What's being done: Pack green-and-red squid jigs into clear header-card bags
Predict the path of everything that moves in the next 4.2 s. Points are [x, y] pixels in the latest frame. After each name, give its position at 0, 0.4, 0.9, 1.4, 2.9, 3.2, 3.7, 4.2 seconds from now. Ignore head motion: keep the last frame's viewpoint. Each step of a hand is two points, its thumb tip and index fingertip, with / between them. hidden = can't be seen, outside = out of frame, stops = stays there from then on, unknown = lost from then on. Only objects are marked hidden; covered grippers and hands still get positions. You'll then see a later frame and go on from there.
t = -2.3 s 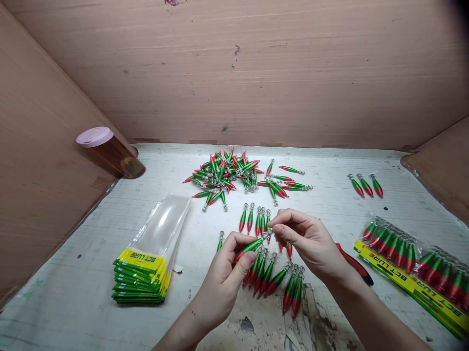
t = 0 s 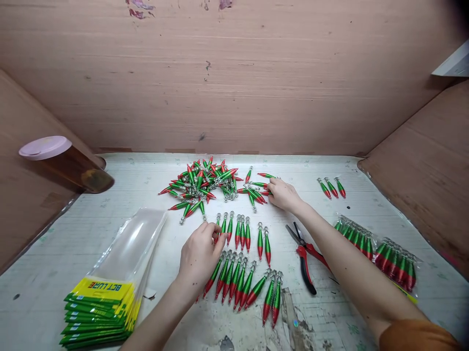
green-and-red squid jig: [285, 190] [295, 187] [252, 251] [254, 257] [252, 266] [249, 260] [280, 239] [267, 236]
left hand: [223, 233]/[222, 237] [232, 239]/[234, 241] [265, 255]/[267, 244] [261, 258]/[264, 250] [259, 263]/[255, 254] [258, 260]/[249, 252] [235, 246]/[235, 243] [236, 251]/[237, 251]
right hand: [264, 191]/[264, 186] [296, 189]/[301, 190] [268, 259]/[266, 260] [266, 260]/[260, 280] [261, 273]/[249, 281] [251, 277]/[249, 273] [283, 249]/[287, 259] [274, 195]/[276, 191]

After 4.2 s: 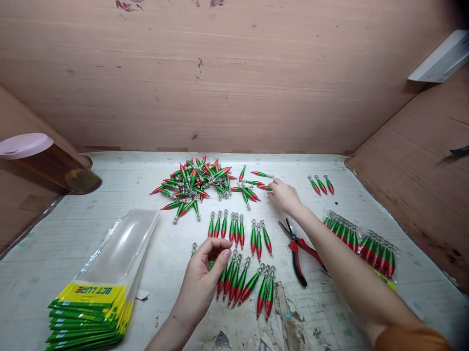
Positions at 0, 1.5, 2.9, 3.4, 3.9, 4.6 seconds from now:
green-and-red squid jig: [265, 187] [225, 249] [229, 250] [230, 247] [232, 243] [309, 179]
left hand: [229, 248]/[230, 248] [241, 249]/[240, 236] [243, 254]/[250, 241] [240, 256]/[249, 244] [242, 253]/[245, 243] [245, 250]/[243, 245]
right hand: [267, 193]/[269, 189] [248, 256]/[250, 246] [247, 262]/[246, 258] [243, 249]/[241, 253] [245, 248]/[244, 255] [308, 179]/[311, 176]

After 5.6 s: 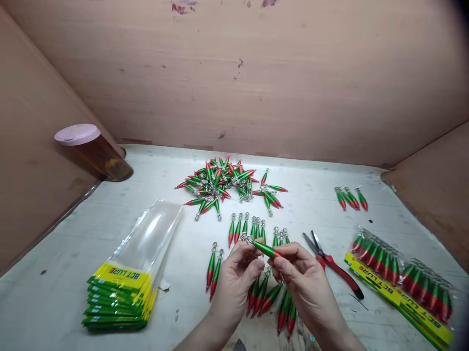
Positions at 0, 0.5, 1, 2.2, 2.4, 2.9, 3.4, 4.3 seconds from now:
green-and-red squid jig: [265, 249] [255, 251] [257, 255] [304, 247] stops
green-and-red squid jig: [276, 188] [276, 188] [276, 188] [276, 188] [274, 185] [286, 209] [270, 248] [269, 251]
left hand: [262, 260]/[261, 246] [258, 256]/[254, 246] [255, 249]/[256, 242] [258, 252]/[262, 253] [256, 250]/[260, 250] [259, 252]/[262, 250] [270, 265]/[259, 252] [271, 263]/[263, 263]
right hand: [276, 259]/[277, 253] [263, 268]/[271, 268] [280, 257]/[276, 276] [285, 192]/[283, 192] [273, 181]/[273, 177] [284, 208]/[281, 211] [271, 254]/[269, 252] [271, 255]/[271, 256]

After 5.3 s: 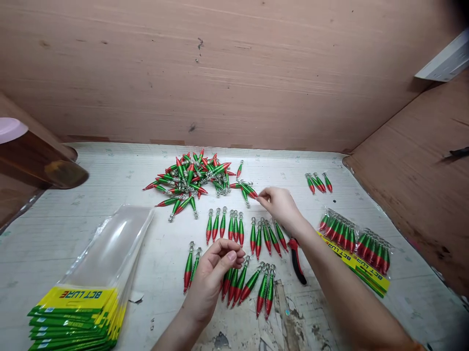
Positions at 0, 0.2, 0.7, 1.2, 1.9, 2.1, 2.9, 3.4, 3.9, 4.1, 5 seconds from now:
green-and-red squid jig: [250, 193] [245, 191] [250, 209] [238, 250] [237, 249] [237, 249] [242, 249] stops
left hand: [237, 250]/[238, 251] [236, 253]/[238, 253] [231, 248]/[238, 243] [240, 260]/[229, 255] [243, 264]/[229, 264] [243, 265]/[228, 265] [244, 265]/[234, 263] [248, 269]/[241, 262] [245, 270]/[241, 265] [246, 270]/[239, 266] [244, 261]/[236, 252]
right hand: [258, 200]/[258, 203] [242, 187]/[244, 183] [248, 206]/[257, 214] [243, 252]/[241, 253] [242, 251]/[239, 252] [243, 252]/[241, 251] [245, 257]/[244, 259] [245, 260]/[248, 254] [246, 260]/[246, 253] [245, 259]/[243, 254] [243, 258]/[235, 254]

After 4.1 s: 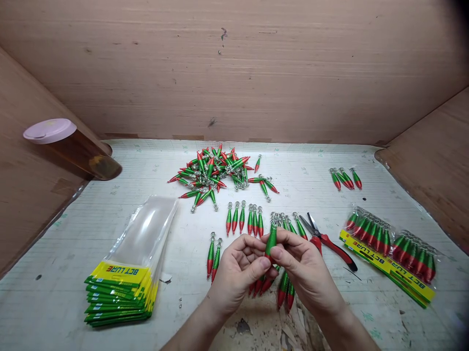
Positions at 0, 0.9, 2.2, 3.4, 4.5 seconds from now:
green-and-red squid jig: [271, 240] [278, 235] [270, 243] [265, 246] [211, 215]
left hand: [272, 259]/[263, 255] [269, 251]/[259, 242] [268, 257]/[262, 252] [272, 260]/[263, 254] [217, 213]/[215, 212]
right hand: [271, 249]/[267, 244] [269, 247]/[259, 243] [277, 252]/[274, 233] [277, 255]/[274, 238] [314, 257]/[306, 249]

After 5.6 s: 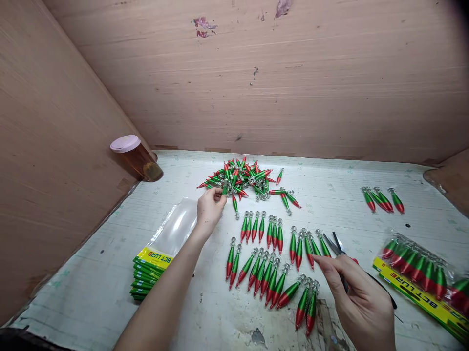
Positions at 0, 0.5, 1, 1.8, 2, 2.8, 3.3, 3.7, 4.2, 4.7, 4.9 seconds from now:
green-and-red squid jig: [221, 193] [270, 238] [278, 245] [225, 230] [223, 242] [226, 249] [229, 238] [229, 238] [229, 238] [229, 238] hidden
green-and-red squid jig: [292, 199] [292, 199] [292, 199] [292, 199] [292, 199] [292, 199] [292, 199] [292, 199] [299, 201] [308, 203] [313, 204]
green-and-red squid jig: [277, 192] [277, 192] [277, 192] [277, 192] [277, 192] [277, 192] hidden hidden hidden hidden [296, 203]
left hand: [226, 195]/[226, 193] [272, 241]/[275, 237] [279, 251]/[279, 244] [230, 238]/[228, 233] [222, 250]/[223, 247] [232, 247]/[230, 246] [241, 250]/[241, 249] [240, 252]/[240, 250] [240, 254]/[241, 253] [275, 221]/[279, 209] [289, 210]/[293, 200]
right hand: [322, 266]/[315, 263] [291, 269]/[287, 269] [285, 267]/[286, 285] [304, 262]/[297, 280] [316, 254]/[308, 272] [272, 189]/[272, 182] [274, 185]/[274, 178] [278, 181]/[281, 175] unknown

